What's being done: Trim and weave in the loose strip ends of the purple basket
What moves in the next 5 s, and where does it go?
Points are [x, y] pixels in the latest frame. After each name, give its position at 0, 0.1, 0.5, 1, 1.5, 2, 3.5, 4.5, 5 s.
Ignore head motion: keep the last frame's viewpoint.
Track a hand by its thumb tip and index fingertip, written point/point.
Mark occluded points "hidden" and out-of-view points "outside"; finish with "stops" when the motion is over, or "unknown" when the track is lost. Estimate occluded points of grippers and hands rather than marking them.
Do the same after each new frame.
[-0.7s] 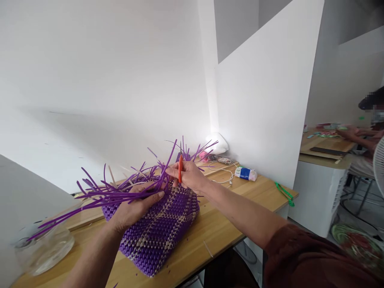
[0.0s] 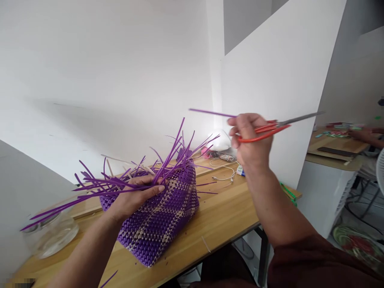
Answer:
red-handled scissors: [273, 128] [275, 128] [218, 191] [213, 207] [213, 207] [213, 206] [209, 214] [212, 209] [212, 210]
short purple strip piece: [215, 113] [229, 116] hidden hidden hidden hidden hidden hidden hidden
right hand: [235, 116]/[234, 122] [244, 120]/[244, 127] [210, 187]/[216, 196] [209, 207]/[216, 211] [209, 207]/[217, 210] [209, 207]/[216, 210] [211, 216]/[207, 213] [210, 209]/[213, 214] [207, 210]/[210, 214]

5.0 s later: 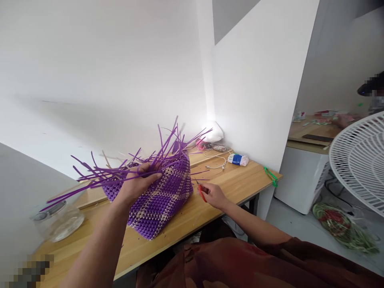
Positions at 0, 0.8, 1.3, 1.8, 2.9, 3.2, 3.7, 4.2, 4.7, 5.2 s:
red-handled scissors: [202, 190] [169, 158] [179, 158] [181, 167] [176, 163] [178, 161] [177, 158] [176, 158] [177, 159] [201, 162]
left hand: [164, 173]/[162, 167] [164, 165]/[165, 160] [165, 160]/[165, 158] [164, 155]/[165, 159] [165, 149]/[164, 148] [165, 149]/[163, 156] [165, 152]/[163, 159] [167, 154]/[167, 157] [167, 154]/[166, 157] [166, 159]/[163, 162]
right hand: [197, 191]/[200, 194] [158, 153]/[162, 156] [169, 159]/[172, 163] [172, 167]/[175, 168] [168, 161]/[175, 166] [169, 159]/[175, 165] [169, 157]/[177, 166] [166, 154]/[174, 163] [170, 154]/[178, 165] [192, 169]/[209, 164]

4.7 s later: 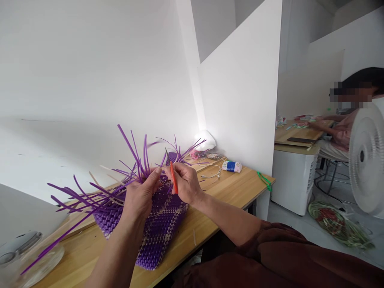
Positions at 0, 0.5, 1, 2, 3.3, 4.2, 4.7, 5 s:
red-handled scissors: [172, 174] [196, 174] [194, 175] [194, 171] [168, 176] [170, 179] [195, 174] [194, 176]
left hand: [161, 169]/[160, 172] [161, 174]/[157, 177] [164, 178]/[160, 179] [159, 172]/[159, 174] [156, 171]/[153, 171] [163, 172]/[161, 176] [161, 174]/[158, 175] [165, 176]/[160, 177]
right hand: [165, 169]/[173, 179] [188, 182]/[205, 175] [189, 179]/[206, 169] [185, 178]/[200, 177] [158, 172]/[163, 183] [164, 173]/[165, 183] [187, 181]/[204, 175] [190, 179]/[205, 174]

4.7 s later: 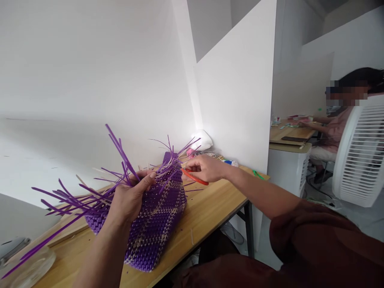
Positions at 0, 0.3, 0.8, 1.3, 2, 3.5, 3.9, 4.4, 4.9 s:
red-handled scissors: [191, 174] [190, 176] [190, 177] [173, 156] [166, 151] [180, 173] [188, 176] [187, 178] [182, 162]
right hand: [183, 181]/[200, 175] [186, 179]/[201, 174] [186, 183]/[202, 174] [164, 167]/[172, 165] [153, 155]/[160, 156] [168, 172]/[179, 179] [181, 180]/[199, 174] [181, 186]/[199, 176] [173, 171]/[184, 171]

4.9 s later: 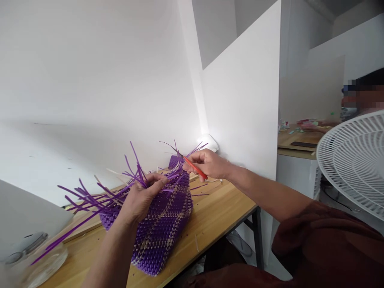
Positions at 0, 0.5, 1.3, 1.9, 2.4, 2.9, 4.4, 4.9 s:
red-handled scissors: [191, 165] [148, 162] [180, 154] [173, 186] [171, 186] [171, 185] [197, 183] [195, 184]
left hand: [167, 178]/[164, 182] [169, 179]/[167, 179] [159, 172]/[156, 176] [160, 171]/[156, 176] [162, 171]/[159, 180] [162, 171]/[160, 180] [167, 180]/[163, 181] [168, 181]/[164, 182]
right hand: [182, 173]/[192, 174] [141, 176]/[145, 169] [167, 157]/[171, 156] [165, 179]/[167, 191] [162, 181]/[164, 189] [163, 180]/[164, 189] [190, 189]/[207, 180] [189, 190]/[207, 182]

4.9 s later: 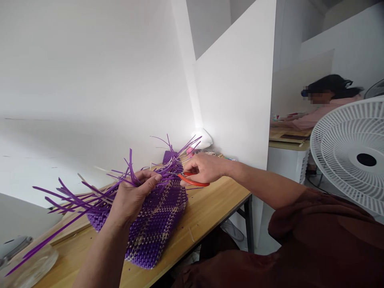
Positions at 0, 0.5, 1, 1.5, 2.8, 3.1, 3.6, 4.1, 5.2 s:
red-handled scissors: [188, 178] [189, 179] [189, 179] [188, 172] [165, 181] [163, 186] [162, 184] [161, 183] [188, 177]
left hand: [161, 177]/[156, 178] [161, 177]/[157, 179] [162, 177]/[157, 179] [161, 177]/[157, 179] [148, 168]/[150, 171] [150, 169]/[152, 171] [153, 170]/[156, 171] [153, 172]/[157, 179] [160, 177]/[157, 176]
right hand: [182, 185]/[201, 176] [183, 186]/[201, 177] [182, 187]/[200, 180] [181, 179]/[198, 174] [155, 180]/[164, 189] [151, 185]/[160, 192] [151, 181]/[157, 190] [150, 179]/[155, 190] [182, 179]/[201, 174]

